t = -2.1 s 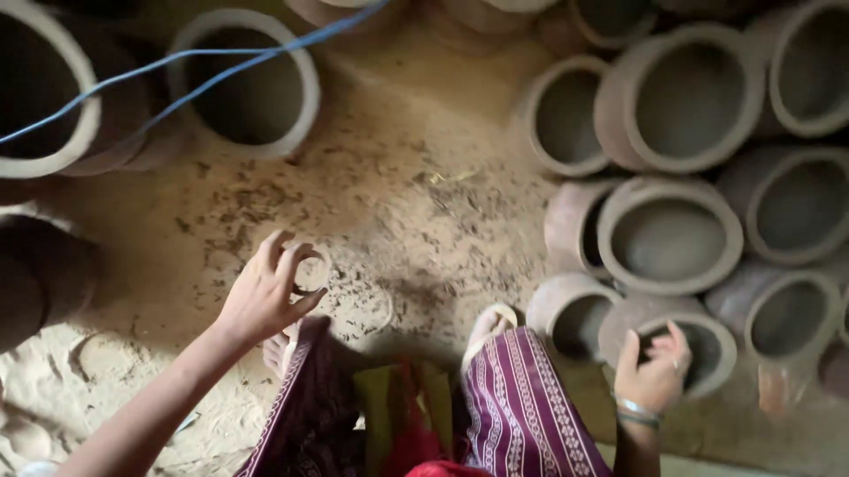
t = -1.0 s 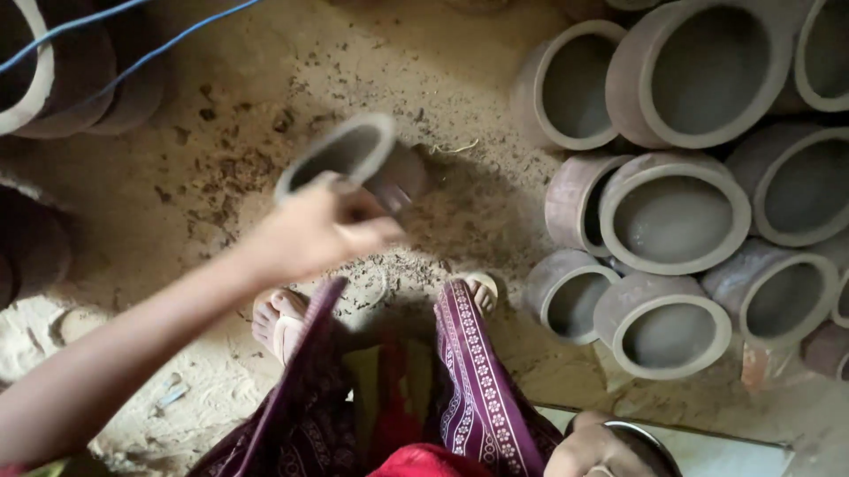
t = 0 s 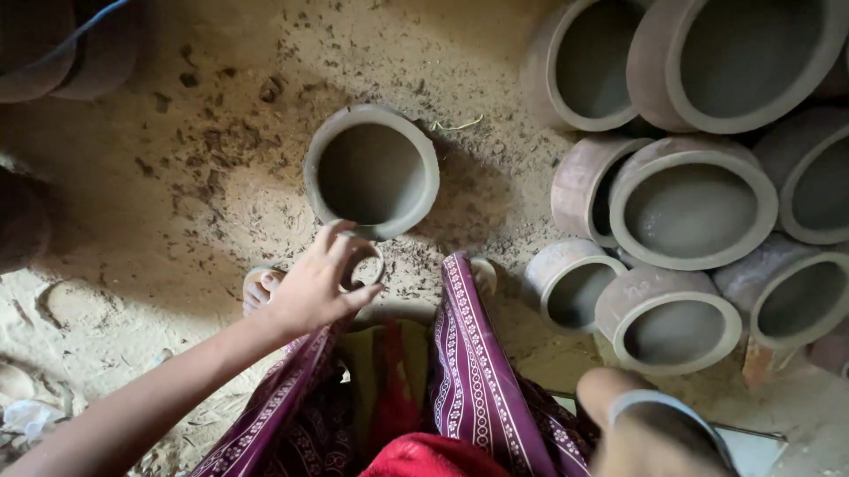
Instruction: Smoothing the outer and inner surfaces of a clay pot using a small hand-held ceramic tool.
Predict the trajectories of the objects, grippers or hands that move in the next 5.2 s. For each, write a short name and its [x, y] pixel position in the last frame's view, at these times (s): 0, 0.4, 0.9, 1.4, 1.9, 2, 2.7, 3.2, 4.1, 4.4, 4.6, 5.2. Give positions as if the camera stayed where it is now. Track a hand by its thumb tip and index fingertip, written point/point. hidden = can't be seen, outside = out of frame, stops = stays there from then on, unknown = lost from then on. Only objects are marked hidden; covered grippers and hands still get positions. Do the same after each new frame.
small round clay pot: [371, 172] [371, 171] [379, 174] [381, 179] [382, 180] [382, 186] [401, 191] [406, 178] [414, 187] [435, 184] [459, 209] [451, 221]
ring-shaped scraping tool: [361, 268] [318, 242] [315, 243] [303, 244] [307, 246] [303, 254] [312, 212] [312, 204] [292, 185] [321, 157] [383, 186] [412, 177]
left hand: [378, 290]/[367, 246] [336, 258]/[311, 219] [328, 260]/[310, 220] [317, 259]/[305, 213] [319, 256]/[312, 218] [315, 263]/[306, 221] [327, 201]/[323, 195] [326, 194]/[333, 188] [293, 191]/[280, 146] [318, 168]/[313, 130] [364, 170]/[378, 157] [404, 151]/[414, 163]

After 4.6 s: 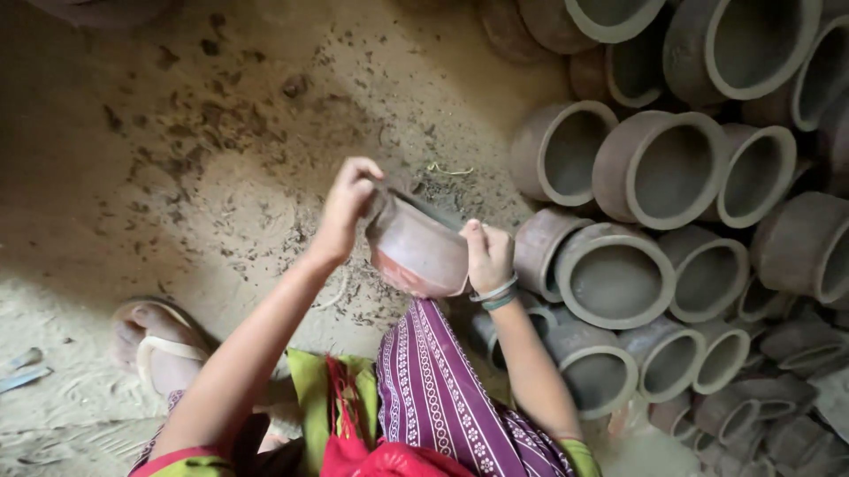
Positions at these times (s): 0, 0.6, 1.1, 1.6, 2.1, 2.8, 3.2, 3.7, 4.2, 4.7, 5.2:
small round clay pot: [421, 241] [419, 248] [415, 252] [417, 242] [397, 241] [410, 238] [398, 239] [416, 235] stops
ring-shaped scraping tool: [373, 200] [390, 201] [386, 198] [382, 194] [409, 213] [393, 192] [384, 180] [371, 180] [374, 188] [377, 198] [374, 189]
left hand: [362, 180]/[373, 174] [391, 176]/[396, 190] [405, 193]/[403, 194] [382, 165]/[394, 177] [420, 208]/[408, 205] [389, 171]/[393, 178] [402, 178]/[397, 179] [373, 153]/[387, 165] [401, 175]/[398, 182] [390, 189]/[386, 189] [375, 163]/[377, 174]
right hand: [471, 220]/[464, 237] [457, 232]/[453, 245] [442, 260]/[447, 242] [468, 230]/[464, 238] [431, 233]/[441, 222] [472, 226]/[458, 228] [423, 225]/[433, 209] [484, 231]/[466, 228] [475, 227]/[466, 232] [450, 226]/[453, 221] [469, 229]/[464, 232]

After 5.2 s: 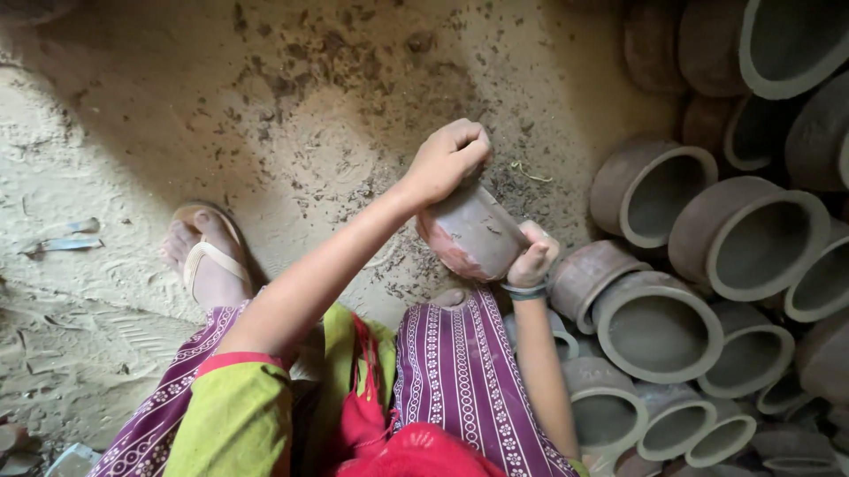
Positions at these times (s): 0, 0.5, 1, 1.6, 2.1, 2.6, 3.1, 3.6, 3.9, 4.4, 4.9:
small round clay pot: [472, 232] [445, 210] [471, 233] [462, 216] [460, 224] [462, 219] [452, 213] [471, 218] [464, 206] [483, 211] [474, 199]
ring-shaped scraping tool: [471, 172] hidden hidden hidden hidden [456, 158] [464, 156] [472, 153] [480, 161] [497, 176] [526, 222]
left hand: [485, 148]/[478, 158] [547, 223]/[531, 215] [511, 182]/[501, 182] [474, 131]/[469, 142] [516, 198]/[505, 193] [469, 130]/[479, 143] [536, 215]/[520, 210] [484, 125]/[490, 142] [548, 220]/[532, 211] [487, 207]/[511, 154] [533, 243]/[555, 199]
right hand: [539, 242]/[519, 241] [536, 258]/[505, 232] [519, 249]/[506, 226] [517, 226]/[500, 226] [498, 257]/[507, 218] [526, 250]/[506, 245] [521, 231]/[503, 226] [529, 244]/[514, 235] [539, 242]/[522, 237] [529, 211]/[512, 240] [538, 212]/[493, 213]

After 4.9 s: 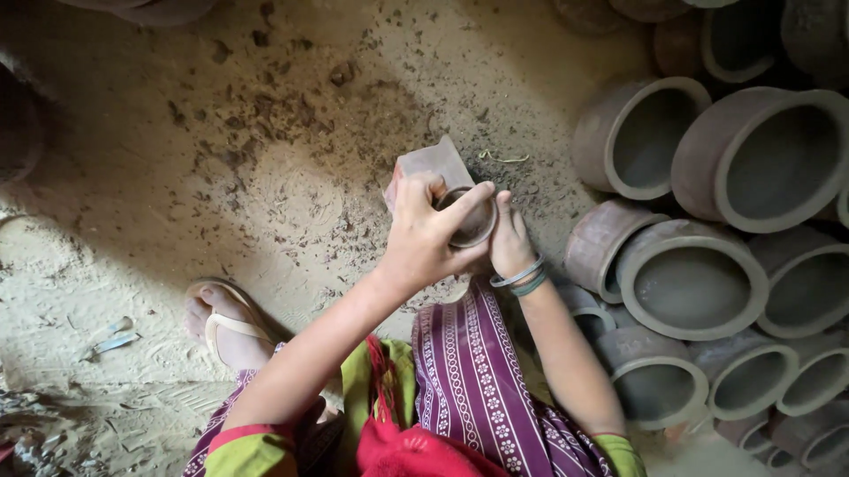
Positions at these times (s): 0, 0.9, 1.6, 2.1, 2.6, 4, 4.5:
small round clay pot: [439, 196] [469, 196] [450, 235] [446, 204] [445, 200] [477, 202] [457, 219]
ring-shaped scraping tool: [466, 217] [454, 224] [349, 140] [462, 236] [464, 227] [380, 228] [441, 231]
left hand: [484, 235]/[484, 186] [463, 251]/[469, 201] [347, 163]/[367, 103] [474, 252]/[467, 197] [479, 247]/[474, 198] [392, 240]/[389, 199] [440, 261]/[436, 198]
right hand: [506, 190]/[467, 203] [514, 183]/[511, 213] [520, 275]/[505, 235] [542, 190]/[453, 194] [530, 193]/[454, 200] [523, 180]/[502, 181] [527, 198]/[475, 183]

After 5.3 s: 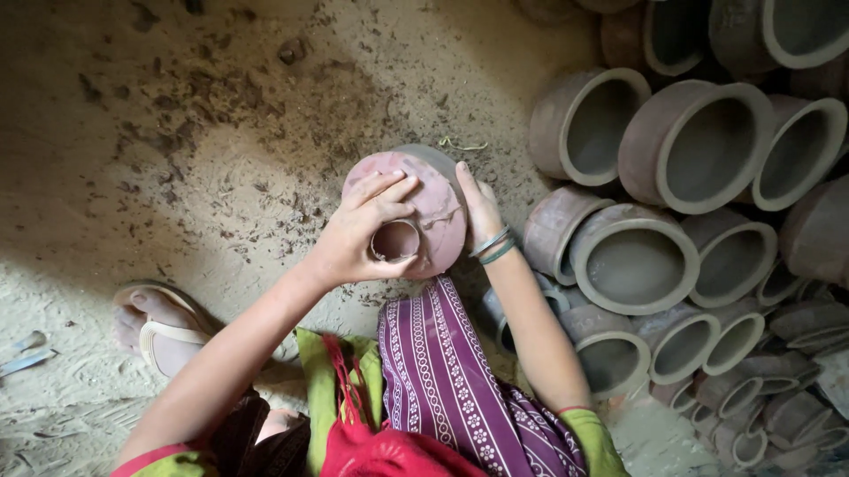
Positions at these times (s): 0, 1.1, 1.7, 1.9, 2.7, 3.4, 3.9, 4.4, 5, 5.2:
small round clay pot: [411, 209] [405, 206] [400, 206] [398, 206] [390, 219] [407, 215] [425, 221] [447, 218] stops
ring-shaped scraping tool: [394, 241] [397, 236] [390, 240] [394, 240] [348, 184] [372, 191] [365, 193] [394, 246] [418, 162] [420, 167]
left hand: [409, 256]/[409, 211] [415, 250]/[404, 203] [410, 250]/[399, 207] [415, 248]/[399, 206] [365, 209]/[362, 163] [388, 210]/[387, 158] [376, 221]/[378, 168] [407, 272]/[398, 203] [433, 179]/[426, 116] [443, 178]/[424, 132]
right hand: [463, 165]/[432, 169] [454, 160]/[434, 170] [447, 159]/[427, 169] [443, 160]/[425, 174] [438, 179]/[419, 196] [461, 191]/[425, 191] [476, 197]/[442, 188] [509, 202]/[472, 175] [521, 238]/[464, 207] [529, 237]/[467, 208]

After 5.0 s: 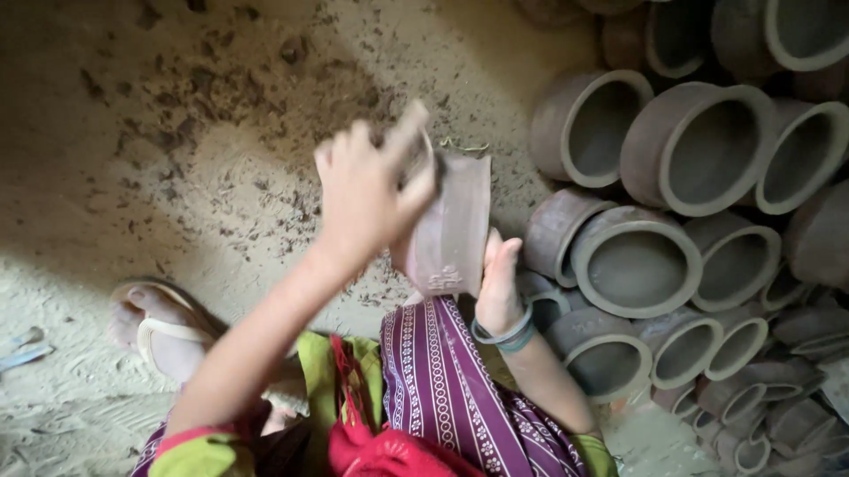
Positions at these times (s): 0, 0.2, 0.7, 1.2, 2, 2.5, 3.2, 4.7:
small round clay pot: [443, 223] [444, 218] [459, 219] [437, 224] [403, 223] [419, 240] [419, 233] [399, 215]
ring-shaped scraping tool: [415, 162] [418, 168] [421, 281] [407, 302] [353, 216] [363, 170] [401, 198] [332, 130]
left hand: [432, 179]/[423, 115] [442, 178]/[421, 132] [440, 300]/[436, 242] [425, 287]/[425, 247] [350, 250]/[364, 165] [376, 176]/[371, 159] [426, 215]/[400, 176] [326, 147]/[339, 96]
right hand: [521, 237]/[463, 206] [529, 236]/[466, 207] [551, 230]/[482, 203] [520, 235]/[461, 209] [460, 217]/[429, 207] [498, 291]/[453, 263] [496, 242]/[437, 232] [443, 254]/[424, 237]

